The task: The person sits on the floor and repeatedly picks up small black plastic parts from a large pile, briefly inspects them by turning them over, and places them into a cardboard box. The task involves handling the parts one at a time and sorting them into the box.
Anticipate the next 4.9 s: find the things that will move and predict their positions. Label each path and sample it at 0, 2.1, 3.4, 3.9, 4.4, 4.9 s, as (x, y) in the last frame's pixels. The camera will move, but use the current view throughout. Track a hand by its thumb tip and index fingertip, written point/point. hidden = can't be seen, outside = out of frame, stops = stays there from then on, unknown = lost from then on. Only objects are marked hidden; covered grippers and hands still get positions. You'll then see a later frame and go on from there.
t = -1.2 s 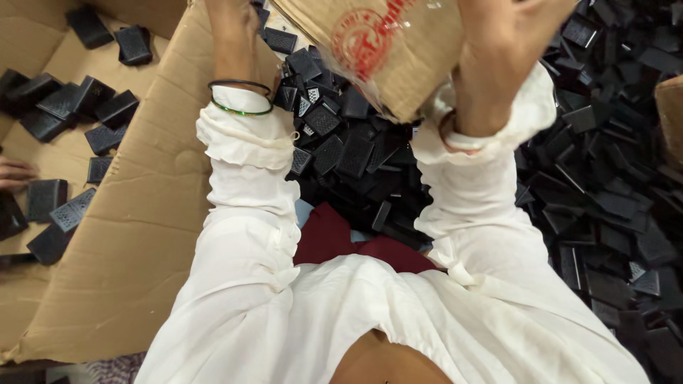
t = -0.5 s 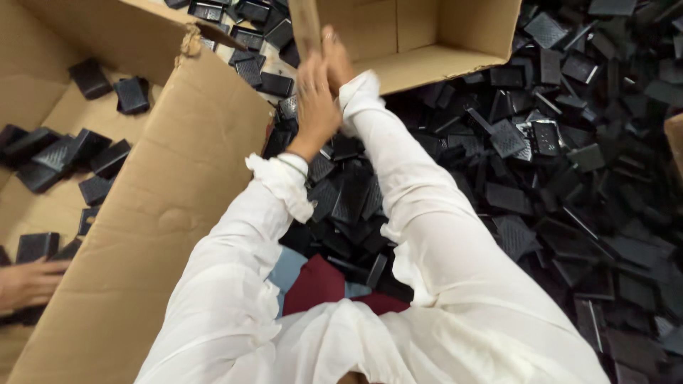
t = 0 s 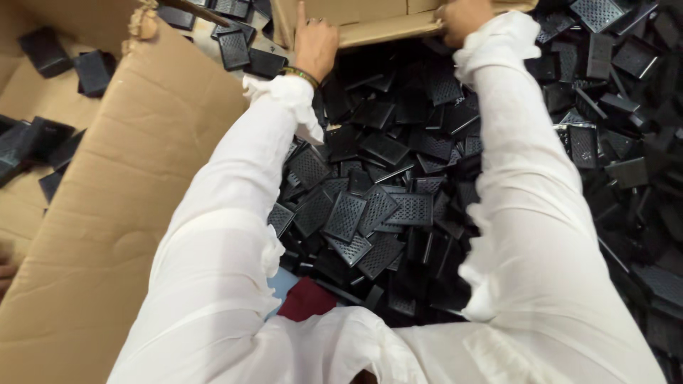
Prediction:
small cardboard box with red print: (393, 17) (379, 127) hidden hidden hidden hidden
black perforated plastic case: hidden (366, 207) (353, 282) (356, 315) (363, 298) (353, 295)
left hand: (330, 36)/(335, 29) (319, 143)/(335, 110) (328, 270)/(334, 233) (359, 283)/(359, 268) (357, 278)/(362, 267) (311, 268)/(356, 246)
right hand: (437, 40)/(416, 13) (360, 227)/(380, 194) (342, 316)/(371, 290) (360, 328)/(377, 305) (351, 331)/(385, 308) (348, 323)/(361, 289)

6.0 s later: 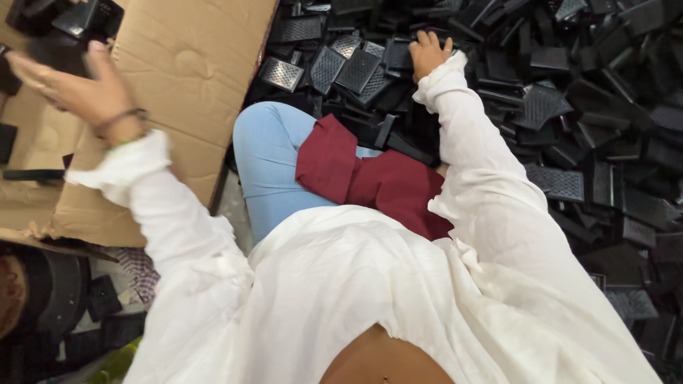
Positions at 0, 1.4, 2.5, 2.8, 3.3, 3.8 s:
black perforated plastic case: hidden (426, 90) (379, 106) (381, 109) (362, 109) hidden
black plastic case half: (403, 53) (502, 104) (383, 110) (384, 112) (364, 112) hidden
left hand: (94, 41)/outside (421, 97)/(417, 80) (335, 69)/(379, 63) (342, 80)/(377, 66) (369, 105)/(361, 84) (97, 17)/(116, 7)
right hand: (415, 66)/(407, 35) (478, 123)/(509, 101) (373, 132)/(386, 104) (372, 136)/(386, 106) (386, 127)/(381, 114) (424, 115)/(428, 103)

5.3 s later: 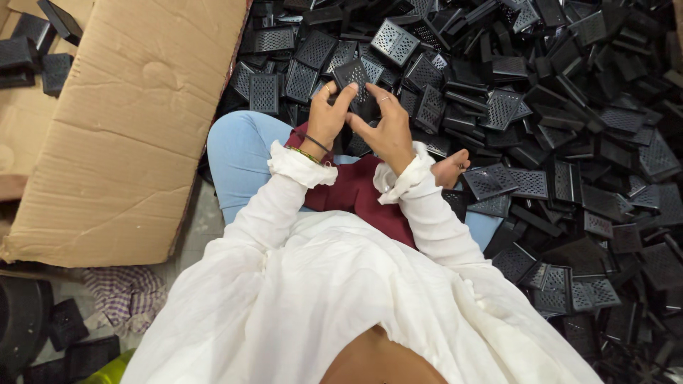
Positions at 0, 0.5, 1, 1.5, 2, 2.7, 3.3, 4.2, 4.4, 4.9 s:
black perforated plastic case: (355, 87) (347, 106) (333, 115) (345, 122) (40, 42) hidden hidden hidden hidden hidden
black perforated plastic case: hidden hidden hidden hidden hidden (281, 89) (346, 116) (345, 126) (339, 123) (341, 129)
left hand: (351, 83)/(355, 82) (305, 72)/(345, 68) (328, 91)/(335, 73) (328, 102)/(342, 105) (144, 54)/(178, 51) (266, 64)/(264, 49) (345, 97)/(355, 103) (321, 94)/(344, 82) (345, 109)/(340, 87) (299, 102)/(336, 89)
right hand: (352, 115)/(370, 83) (346, 132)/(355, 105) (355, 131)/(350, 113) (360, 139)/(360, 122) (409, 124)/(427, 84) (335, 138)/(338, 126) (342, 137)/(357, 115) (339, 145)/(350, 114) (336, 149)/(345, 119) (340, 153)/(349, 124)

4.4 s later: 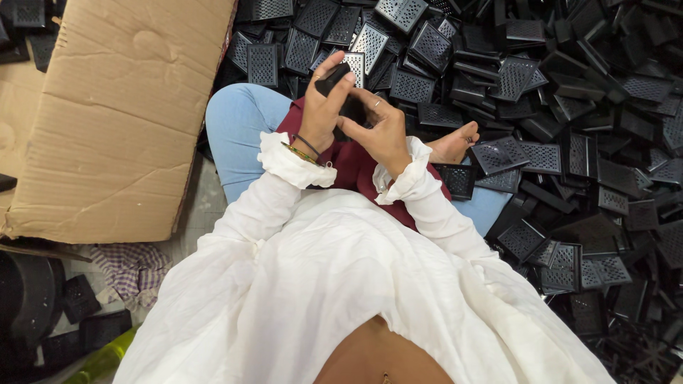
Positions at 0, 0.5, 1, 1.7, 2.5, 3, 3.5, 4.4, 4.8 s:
black perforated plastic case: (341, 94) (343, 101) (339, 97) (194, 33) (224, 59) hidden hidden hidden hidden
black perforated plastic case: hidden hidden hidden hidden (398, 85) (447, 90) (543, 112) (365, 86) (357, 87)
left hand: (348, 79)/(342, 55) (299, 71)/(339, 57) (343, 85)/(338, 58) (183, 21)/(192, 15) (290, 57)/(279, 39) (229, 74)/(216, 53) unknown
right hand: (339, 121)/(348, 89) (343, 126)/(352, 95) (336, 128)/(346, 94) (389, 93)/(395, 82) (398, 90)/(405, 76) (452, 86)/(459, 73) (556, 108)/(576, 98) (383, 83)/(388, 67) (356, 104)/(367, 76)

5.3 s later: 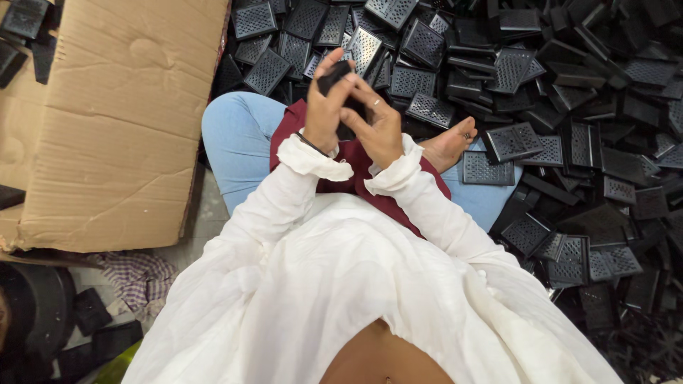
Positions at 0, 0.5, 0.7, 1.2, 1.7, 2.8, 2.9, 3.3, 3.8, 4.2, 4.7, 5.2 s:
black perforated plastic case: (341, 91) (356, 76) (348, 74) (197, 79) (223, 68) (223, 68) (223, 68) (221, 51) (29, 26) hidden hidden hidden
black perforated plastic case: (488, 167) (488, 167) (488, 167) (480, 167) (489, 160) (373, 74) (370, 76) (392, 96) (397, 95) (340, 83) stops
left hand: (344, 74)/(339, 48) (361, 107)/(355, 87) (340, 103)/(333, 94) (232, 62)/(238, 57) (440, 119)/(461, 95) (362, 76)/(360, 65) (358, 79)/(357, 65) (232, 54)/(222, 47) outside (339, 59)/(351, 52) (315, 57)/(348, 53) (312, 56)/(344, 48)
right hand: (345, 110)/(347, 85) (378, 99)/(376, 86) (373, 105)/(375, 89) (464, 184)/(485, 166) (461, 186)/(473, 158) (375, 77)/(386, 57) (373, 81)/(391, 58) (403, 101)/(418, 81) (402, 101)/(417, 77) (337, 116)/(340, 87) (347, 100)/(362, 72) (344, 110)/(354, 80)

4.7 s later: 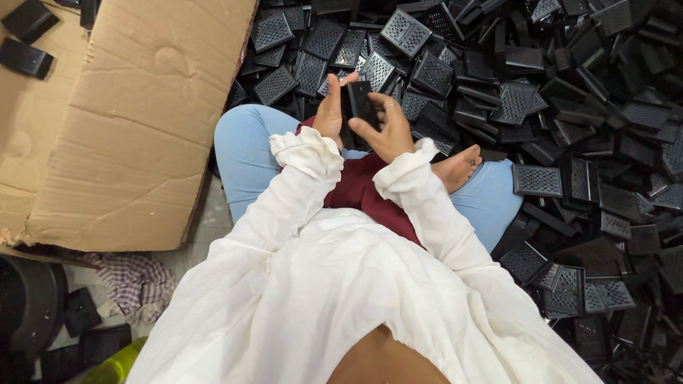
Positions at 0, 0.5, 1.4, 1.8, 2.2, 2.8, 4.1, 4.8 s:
black perforated plastic case: (360, 110) (359, 110) (359, 105) (94, 3) (11, 16) (11, 16) hidden hidden
black plastic case half: hidden hidden hidden hidden hidden hidden (352, 98) (336, 80)
black plastic case half: hidden hidden hidden hidden hidden (386, 80) (387, 87) (359, 105)
left hand: (328, 78)/(359, 75) (326, 77)/(356, 71) (361, 140)/(358, 126) (125, 39)/(130, 57) (279, 56)/(282, 51) (364, 65)/(351, 74) (344, 68)/(365, 78) (307, 55)/(323, 55)
right hand: (356, 121)/(372, 95) (352, 130)/(364, 102) (380, 129)/(378, 117) (367, 53)/(375, 33) (359, 22)/outside (380, 107)/(370, 94) (405, 106)/(401, 89) (349, 129)/(362, 101)

